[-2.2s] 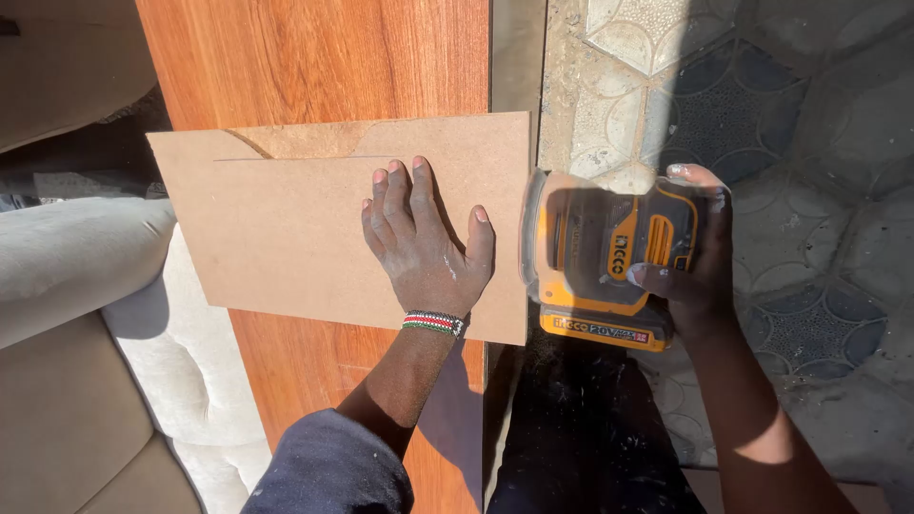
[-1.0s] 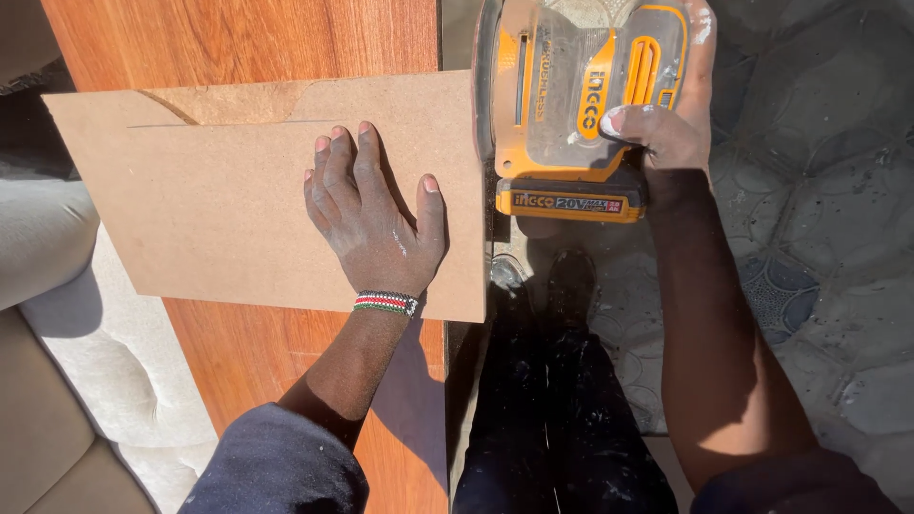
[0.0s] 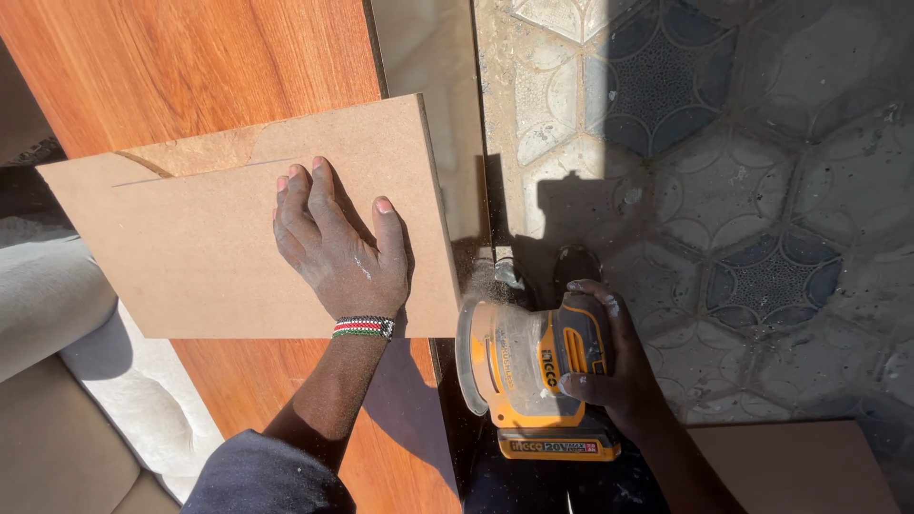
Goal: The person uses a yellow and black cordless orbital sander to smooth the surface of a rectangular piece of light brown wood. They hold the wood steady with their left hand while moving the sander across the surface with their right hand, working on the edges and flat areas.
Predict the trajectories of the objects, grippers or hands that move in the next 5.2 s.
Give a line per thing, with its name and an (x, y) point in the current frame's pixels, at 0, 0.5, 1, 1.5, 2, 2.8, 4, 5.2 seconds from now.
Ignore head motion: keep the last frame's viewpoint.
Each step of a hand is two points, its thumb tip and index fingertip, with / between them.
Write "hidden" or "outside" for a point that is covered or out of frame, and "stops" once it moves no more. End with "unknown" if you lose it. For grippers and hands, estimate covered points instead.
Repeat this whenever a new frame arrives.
yellow and black cordless orbital sander: (537, 370) (520, 230) (525, 249) (523, 161) (554, 349) (551, 357) (566, 271) (725, 210)
light brown rectangular wood board: (269, 231) (267, 233) (264, 238) (271, 240) (280, 272) (273, 271) (255, 274) (308, 202)
left hand: (379, 203)/(319, 165) (388, 202)/(323, 164) (391, 204)/(324, 166) (394, 204)/(328, 164) (418, 242)/(358, 200) (423, 241)/(362, 203) (425, 241)/(368, 206) (549, 37)/(481, 54)
right hand: (566, 384)/(574, 290) (558, 238)/(572, 137) (550, 250)/(566, 165) (557, 118)/(531, 87) (575, 343)/(555, 307) (569, 364)/(599, 273) (591, 268)/(604, 219) (778, 200)/(799, 83)

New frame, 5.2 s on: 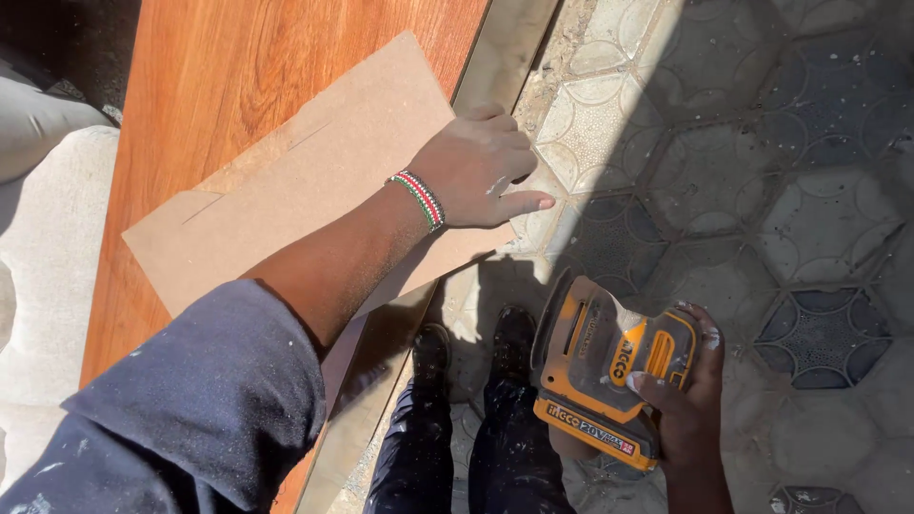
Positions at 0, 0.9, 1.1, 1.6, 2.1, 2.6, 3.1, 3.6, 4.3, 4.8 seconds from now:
yellow and black cordless orbital sander: (610, 366) (537, 359) (508, 346) (590, 140) (499, 227) (494, 267) (537, 241) (481, 350) (526, 254) (527, 249)
light brown rectangular wood board: (331, 207) (384, 232) (380, 224) (370, 215) (368, 214) (364, 215) (368, 223) (357, 237) stops
left hand: (556, 201)/(509, 180) (504, 114)/(476, 36) (417, 145)/(354, 85) (427, 149)/(353, 82) (400, 141)/(365, 86) (431, 156)/(373, 84) (428, 157)/(373, 86) (430, 174)/(365, 110) (438, 180)/(369, 113) (439, 181)/(368, 115)
right hand: (642, 375)/(681, 309) (567, 374)/(601, 308) (537, 360)/(573, 299) (621, 158)/(678, 88) (498, 281)/(537, 193) (498, 306)/(561, 221) (566, 245)/(594, 193) (502, 357)/(535, 301) (551, 264)/(587, 198) (553, 258)/(590, 194)

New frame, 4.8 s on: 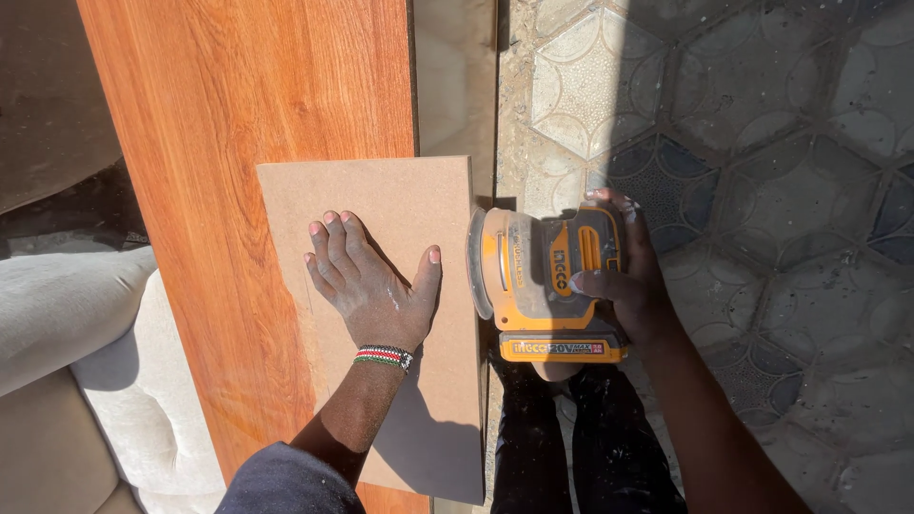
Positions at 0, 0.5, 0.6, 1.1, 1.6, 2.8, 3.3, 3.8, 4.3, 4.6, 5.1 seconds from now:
yellow and black cordless orbital sander: (547, 278) (543, 313) (543, 367) (552, 213) (542, 296) (532, 279) (537, 285) (533, 186) (532, 187) (536, 287) (525, 217)
light brown rectangular wood board: (383, 326) (382, 319) (381, 317) (379, 316) (376, 319) (373, 317) stops
right hand: (576, 283)/(594, 195) (553, 298)/(573, 238) (548, 361)/(547, 319) (571, 179)/(545, 183) (569, 299)/(587, 215) (561, 296)/(591, 202) (566, 303)/(592, 216) (562, 201)/(596, 96) (566, 197)/(587, 101) (571, 293)/(580, 207) (558, 224)/(577, 140)

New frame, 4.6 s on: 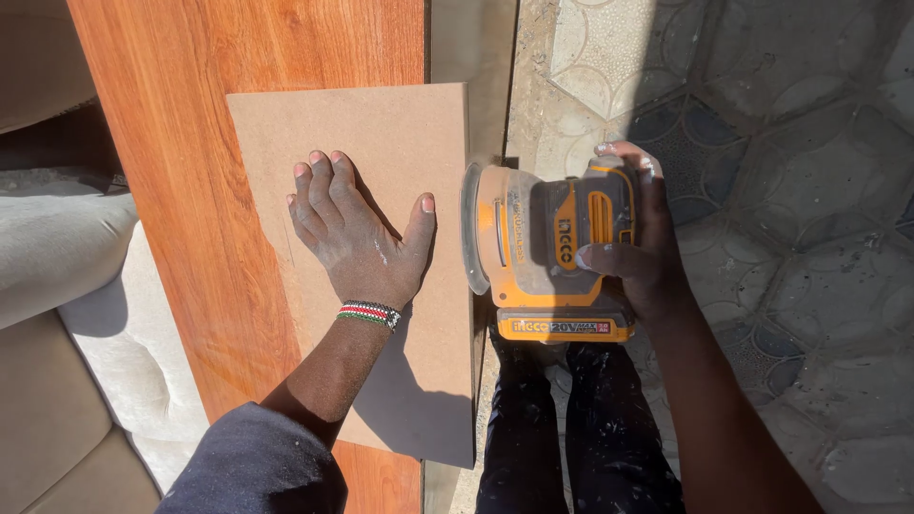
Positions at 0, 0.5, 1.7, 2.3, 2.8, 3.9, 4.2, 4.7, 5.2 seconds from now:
yellow and black cordless orbital sander: (548, 248) (542, 168) (527, 390) (543, 227) (526, 392) (515, 339) (513, 396) (527, 272) (518, 315)
light brown rectangular wood board: (366, 274) (360, 268) (366, 271) (361, 299) (361, 288) (353, 284) (352, 284) (358, 294) (353, 288)
left hand: (429, 198)/(337, 157) (421, 194)/(336, 155) (355, 196)/(349, 156) (432, 282)/(366, 234) (428, 291)/(363, 239) (420, 289)/(358, 238) (418, 288)/(355, 238) (428, 292)/(367, 244) (423, 291)/(362, 242)
right hand: (588, 257)/(605, 160) (579, 179)/(612, 78) (542, 424)/(585, 335) (583, 228)/(609, 157) (553, 359)/(528, 359) (545, 359)/(570, 268) (540, 415)/(564, 322) (550, 291)/(596, 199) (541, 334)/(581, 245)

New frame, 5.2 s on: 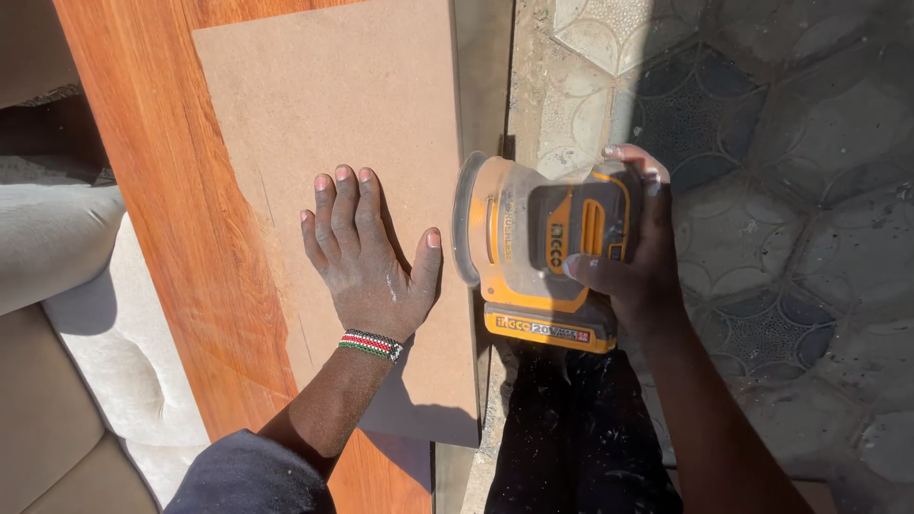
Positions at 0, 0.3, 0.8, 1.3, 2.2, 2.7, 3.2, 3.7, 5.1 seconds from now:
yellow and black cordless orbital sander: (544, 247) (539, 419) (542, 378) (540, 295) (529, 355) (506, 454) (476, 287) (504, 496) (505, 416)
light brown rectangular wood board: (354, 228) (351, 233) (351, 240) (357, 234) (359, 256) (356, 279) (353, 288) (350, 278) (342, 271)
left hand: (434, 231)/(363, 175) (427, 228)/(361, 176) (424, 224)/(358, 174) (427, 225)/(367, 174) (375, 217)/(366, 174) (374, 226)/(368, 196) (364, 237)/(359, 209) (366, 250)/(351, 216) (406, 319)/(335, 279)
right hand: (573, 264)/(615, 160) (564, 436)/(585, 348) (571, 400)/(587, 294) (577, 314)/(604, 211) (553, 381)/(592, 275) outside/(537, 450) (507, 310)/(510, 232) outside/(556, 468) (532, 435)/(563, 350)

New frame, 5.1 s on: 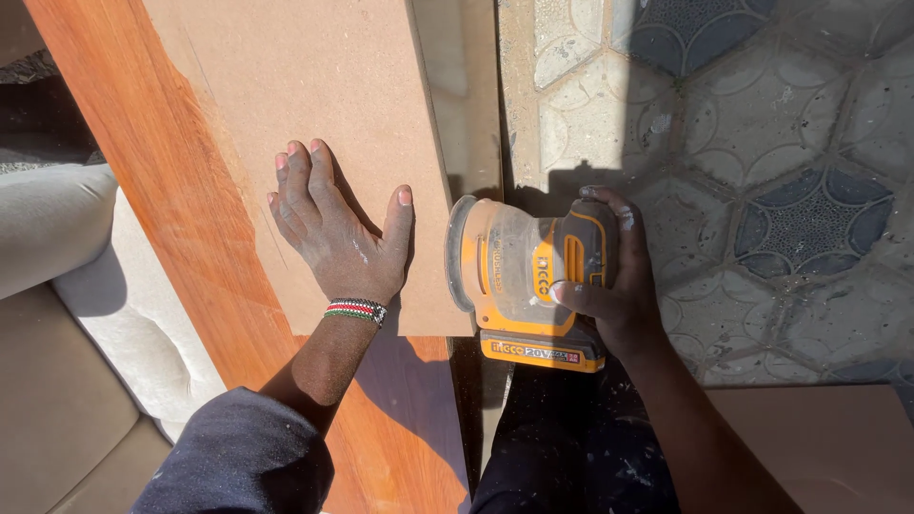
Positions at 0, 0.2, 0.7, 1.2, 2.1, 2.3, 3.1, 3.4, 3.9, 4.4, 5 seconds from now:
yellow and black cordless orbital sander: (528, 280) (513, 133) (531, 365) (509, 111) (529, 198) (538, 230) (534, 333) (541, 367) (531, 227) (546, 330) (520, 106)
light brown rectangular wood board: (323, 134) (322, 132) (320, 141) (323, 141) (334, 152) (333, 152) (332, 160) (331, 161) (328, 149) stops
right hand: (562, 292)/(588, 197) (547, 149)/(594, 23) (566, 388)/(588, 294) (552, 98)/outside (578, 164)/(526, 134) (582, 197)/(556, 206) (568, 345)/(580, 248) (570, 381)/(585, 285) (563, 237)/(585, 132) (575, 340)/(599, 250) (553, 111)/outside

